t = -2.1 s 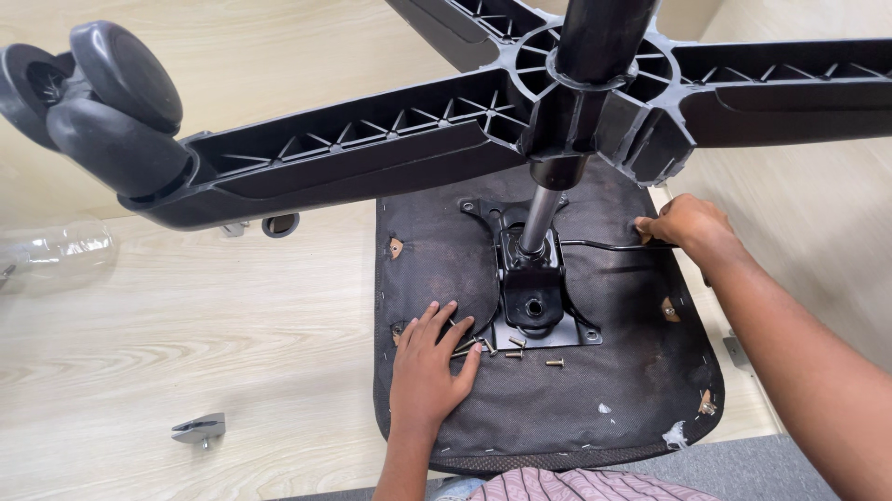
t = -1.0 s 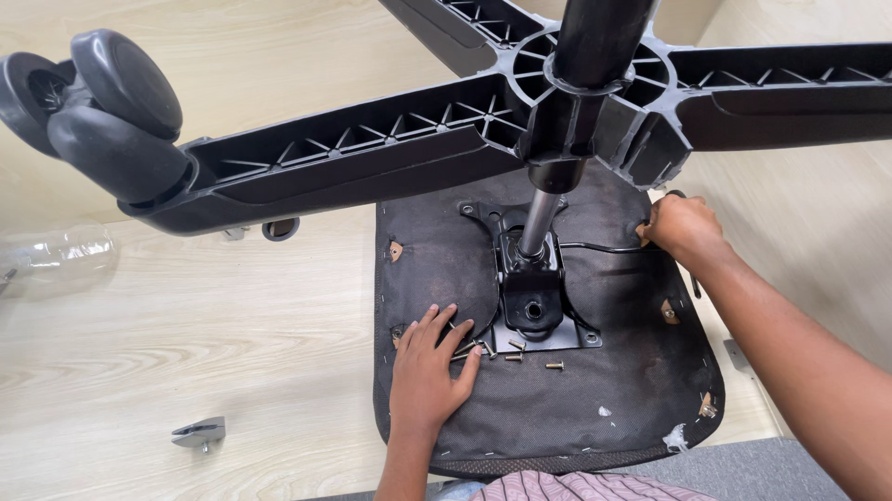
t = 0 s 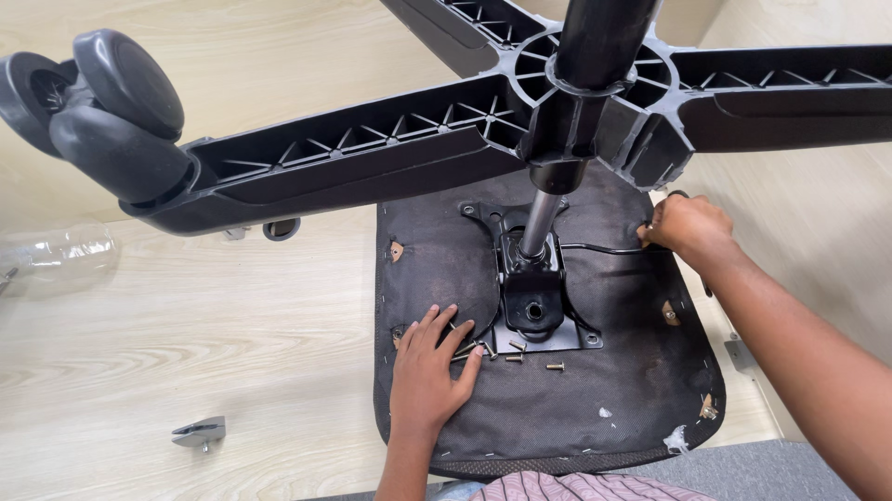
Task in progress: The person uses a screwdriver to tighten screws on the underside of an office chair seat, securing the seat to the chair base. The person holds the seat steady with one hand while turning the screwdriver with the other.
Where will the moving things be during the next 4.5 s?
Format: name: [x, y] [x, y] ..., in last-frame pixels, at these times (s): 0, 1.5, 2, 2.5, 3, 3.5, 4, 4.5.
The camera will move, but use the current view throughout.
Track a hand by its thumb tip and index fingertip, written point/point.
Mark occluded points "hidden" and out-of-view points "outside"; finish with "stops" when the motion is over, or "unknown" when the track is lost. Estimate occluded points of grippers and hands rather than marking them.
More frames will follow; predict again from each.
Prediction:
black-handled screwdriver: [691, 237] [575, 281] [535, 307] [527, 313] [657, 258] [755, 273] stops
brass-colored screw: hidden [543, 299] [519, 342] [515, 354] stops
left hand: [477, 348]/[468, 324] [478, 349]/[478, 319] [487, 357]/[483, 332] [490, 361]/[485, 336] [499, 369]/[485, 335] [493, 365]/[485, 330] stops
right hand: [633, 236]/[661, 229] [553, 310]/[556, 299] [524, 351]/[518, 334] [528, 333]/[518, 293] [632, 250]/[641, 236] [766, 258]/[777, 257] stops

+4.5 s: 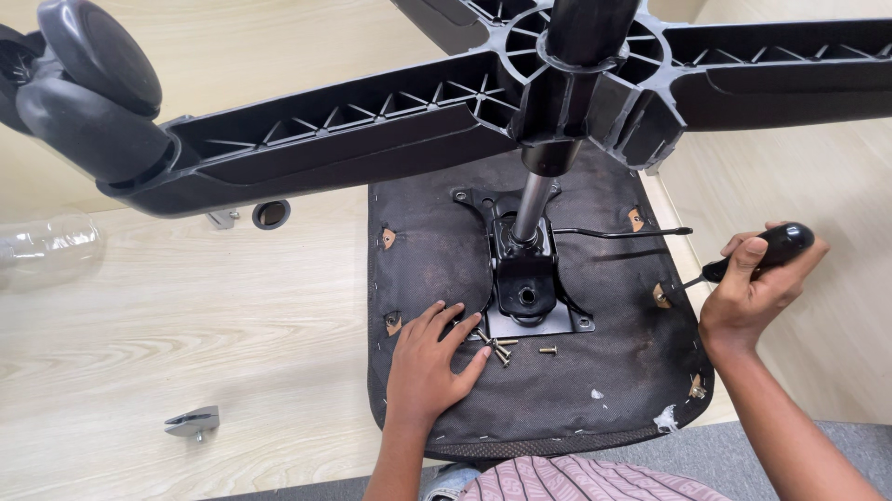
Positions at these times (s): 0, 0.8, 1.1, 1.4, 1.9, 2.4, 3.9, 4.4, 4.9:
black-handled screwdriver: [747, 257] [717, 247] [717, 241] [716, 239] [718, 246] [715, 244] [713, 238] [727, 244] [723, 244]
left hand: [484, 350]/[474, 316] [512, 322]/[475, 265] [521, 317]/[479, 262] stops
right hand: [758, 240]/[766, 239] [734, 224]/[748, 218] [747, 205]/[742, 201] [763, 205]/[747, 191] [761, 216]/[755, 210] [745, 201]/[751, 210] [735, 196]/[749, 195] [769, 219]/[765, 202] [757, 205]/[764, 202]

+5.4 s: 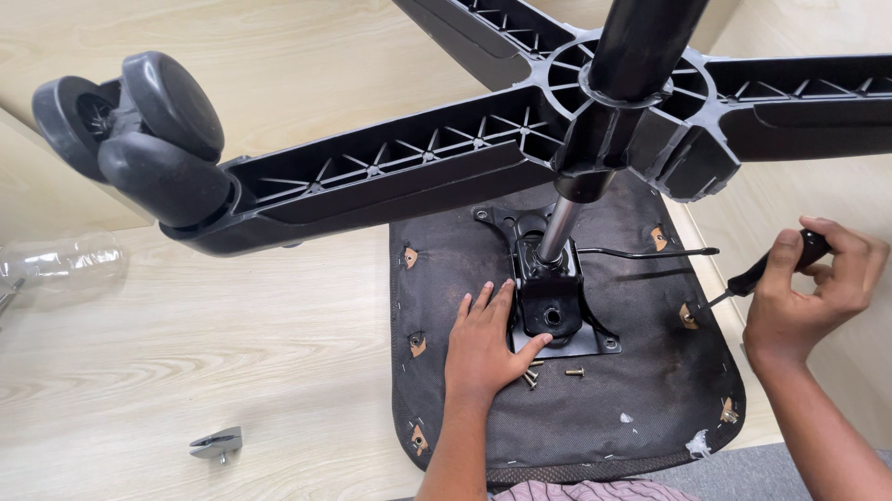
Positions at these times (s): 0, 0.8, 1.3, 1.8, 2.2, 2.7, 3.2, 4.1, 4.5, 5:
right hand: [789, 228]/[800, 227] [792, 247]/[807, 232] [794, 242]/[807, 233] [787, 238]/[798, 231] [789, 248]/[789, 234] [787, 240]/[793, 231] [806, 254]/[807, 235] [783, 251]/[806, 244] stops

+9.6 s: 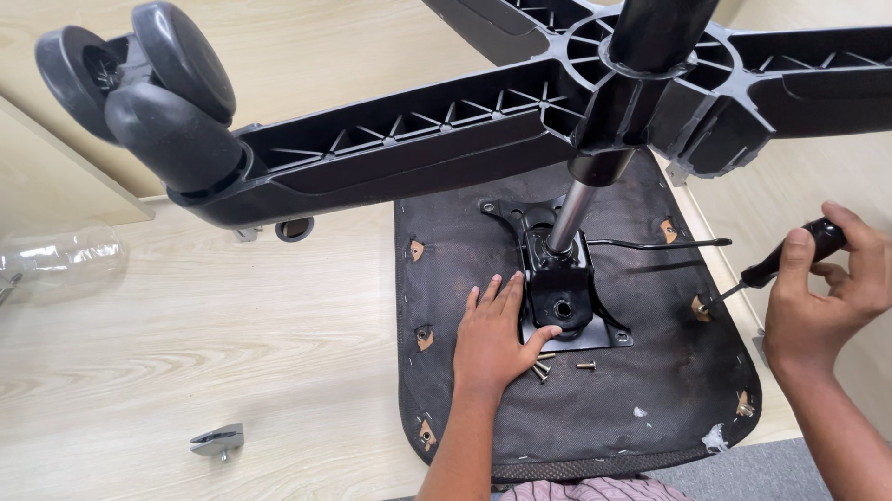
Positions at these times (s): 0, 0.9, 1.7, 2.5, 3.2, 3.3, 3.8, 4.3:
right hand: [799, 233]/[824, 218] [793, 232]/[824, 223] [823, 230]/[841, 209] [811, 226]/[831, 213] [833, 230]/[842, 204] [820, 229]/[842, 208] [817, 226]/[846, 208] [820, 229]/[840, 199]

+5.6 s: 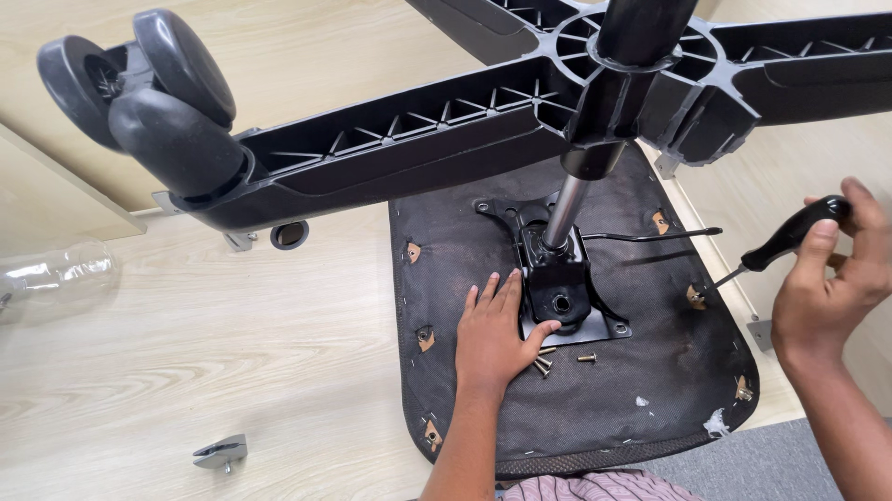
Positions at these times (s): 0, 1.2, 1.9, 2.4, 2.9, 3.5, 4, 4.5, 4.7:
right hand: [818, 218]/[835, 192] [804, 220]/[816, 194] [789, 213]/[807, 202] [792, 211]/[811, 193] [817, 218]/[820, 197] [838, 225]/[836, 193] [842, 229]/[832, 198] [826, 215]/[831, 192] [801, 210]/[824, 205]

